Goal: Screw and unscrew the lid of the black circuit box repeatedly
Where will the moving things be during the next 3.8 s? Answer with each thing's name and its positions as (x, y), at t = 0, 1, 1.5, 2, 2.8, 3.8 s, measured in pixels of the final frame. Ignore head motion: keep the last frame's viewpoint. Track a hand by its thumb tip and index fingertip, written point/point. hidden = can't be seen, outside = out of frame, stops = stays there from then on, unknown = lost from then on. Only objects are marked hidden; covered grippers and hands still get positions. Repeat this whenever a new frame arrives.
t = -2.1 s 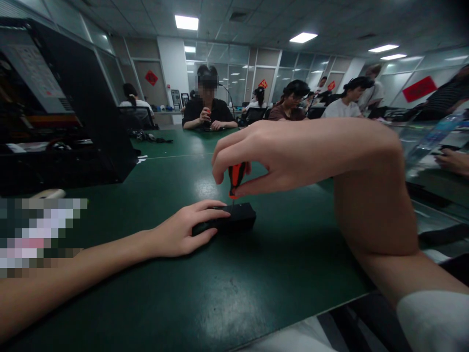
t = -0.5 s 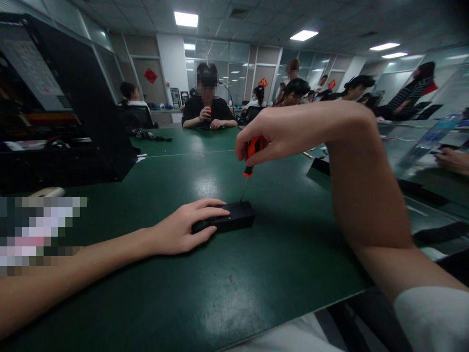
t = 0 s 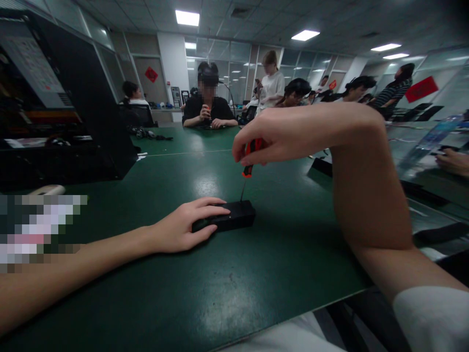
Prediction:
orange and black screwdriver: (249, 166) (241, 166) (247, 172) (239, 172) (240, 171) (257, 187)
black circuit box: (228, 217) (225, 220) (219, 221) (219, 221) (219, 221) (211, 218)
flat black box lid: (231, 208) (228, 212) (221, 214) (222, 213) (221, 213) (212, 212)
left hand: (214, 227)/(231, 214) (210, 227)/(229, 214) (205, 227)/(222, 211) (209, 225)/(222, 211) (209, 224)/(222, 211) (214, 219)/(221, 207)
right hand: (248, 167)/(239, 168) (246, 165)/(237, 163) (235, 174)/(237, 175) (230, 169)/(229, 174) (235, 164)/(228, 174) (257, 192)/(261, 201)

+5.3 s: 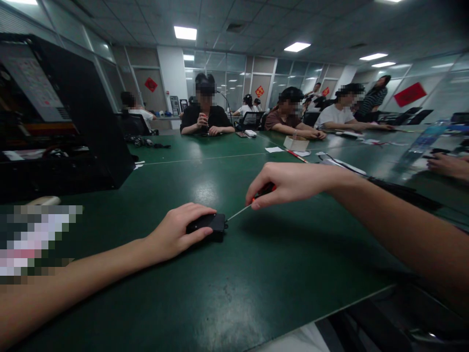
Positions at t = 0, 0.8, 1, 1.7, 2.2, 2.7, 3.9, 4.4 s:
orange and black screwdriver: (254, 201) (251, 219) (250, 220) (248, 219) (244, 214) (235, 219) (239, 211) hidden
left hand: (211, 229)/(217, 215) (210, 230)/(212, 218) (210, 228)/(211, 217) (210, 228)/(212, 215) (210, 228)/(209, 215) (212, 242)/(217, 222) (213, 242)/(218, 223) (219, 241)/(223, 222)
right hand: (254, 212)/(248, 210) (264, 223)/(255, 219) (261, 225)/(255, 222) (246, 229)/(240, 223) (243, 218)/(237, 211) (239, 222)/(234, 216) (241, 215)/(237, 207) (231, 245)/(217, 226)

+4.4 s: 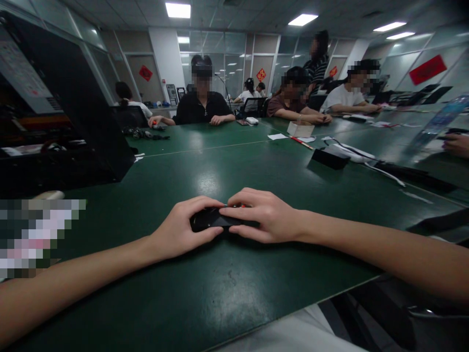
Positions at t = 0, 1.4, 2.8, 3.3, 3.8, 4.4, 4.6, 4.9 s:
black circuit box: (215, 222) (216, 224) (216, 224) (217, 224) (215, 225) (253, 187) (357, 160) (382, 174)
flat black box lid: (214, 215) (216, 201) (215, 201) (215, 200) (208, 194) (206, 192) (210, 193) (211, 193)
left hand: (221, 229)/(224, 210) (207, 194)/(214, 199) (220, 228)/(219, 193) (221, 229)/(219, 192) (203, 193)/(207, 184) stops
right hand: (233, 233)/(219, 215) (233, 205)/(219, 193) (237, 208)/(219, 192) (236, 208)/(219, 190) (231, 219)/(217, 189) (260, 199)/(248, 171) (353, 162)/(353, 146) (379, 171)/(387, 164)

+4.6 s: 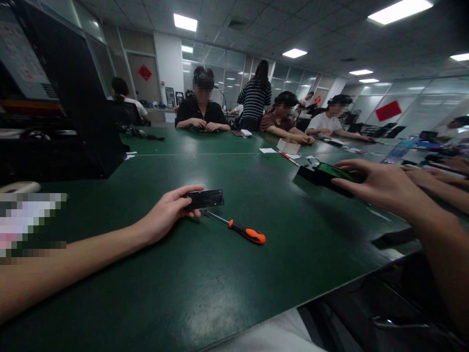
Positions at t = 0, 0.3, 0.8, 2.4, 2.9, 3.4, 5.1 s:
black circuit box: (336, 179) (355, 193) (346, 193) stops
flat black box lid: (204, 198) (204, 198) (206, 197) (351, 185) stops
left hand: (195, 200)/(204, 189) (194, 199)/(203, 187) (195, 199)/(202, 190) (208, 248)/(216, 249) (216, 276)/(228, 276) outside outside/(257, 350)
right hand: (332, 180)/(332, 167) (353, 191)/(359, 185) (346, 187)/(350, 184) (366, 187)/(365, 183) (353, 188)/(351, 186) (354, 181)/(351, 182) (300, 161)/(307, 159)

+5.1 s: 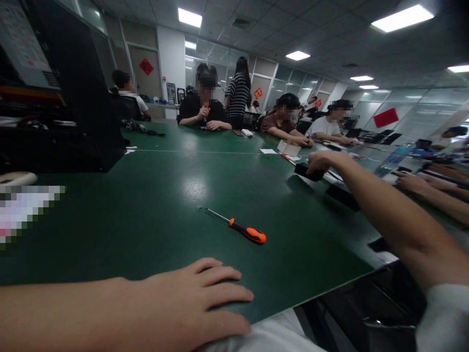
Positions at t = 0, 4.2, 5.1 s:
orange and black screwdriver: (241, 229) (202, 175) (207, 183)
black circuit box: (309, 172) (235, 213) (235, 213)
left hand: outside/(256, 347) (207, 189)/(205, 189) (210, 193)/(211, 192)
right hand: (301, 163)/(307, 161) (214, 142)/(205, 117) (193, 176)/(202, 179)

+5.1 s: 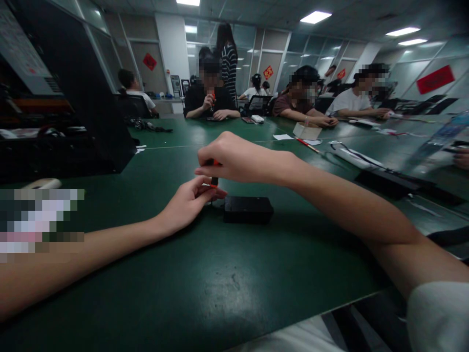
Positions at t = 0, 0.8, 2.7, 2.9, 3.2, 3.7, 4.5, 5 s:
orange and black screwdriver: (215, 178) (212, 173) (255, 155) (268, 157) (262, 163) (255, 166) (251, 172) (251, 180)
black circuit box: (248, 209) (248, 209) (248, 209) (248, 209) (248, 209) (243, 211) (239, 214) (246, 218)
left hand: (219, 188)/(220, 187) (182, 184)/(185, 181) unknown
right hand: (199, 173)/(209, 174) (206, 173)/(197, 166) (242, 149)/(252, 145) (255, 152)/(265, 148) (249, 160)/(256, 157) (251, 175)/(244, 164) (244, 173)/(226, 181) (249, 190)/(230, 195)

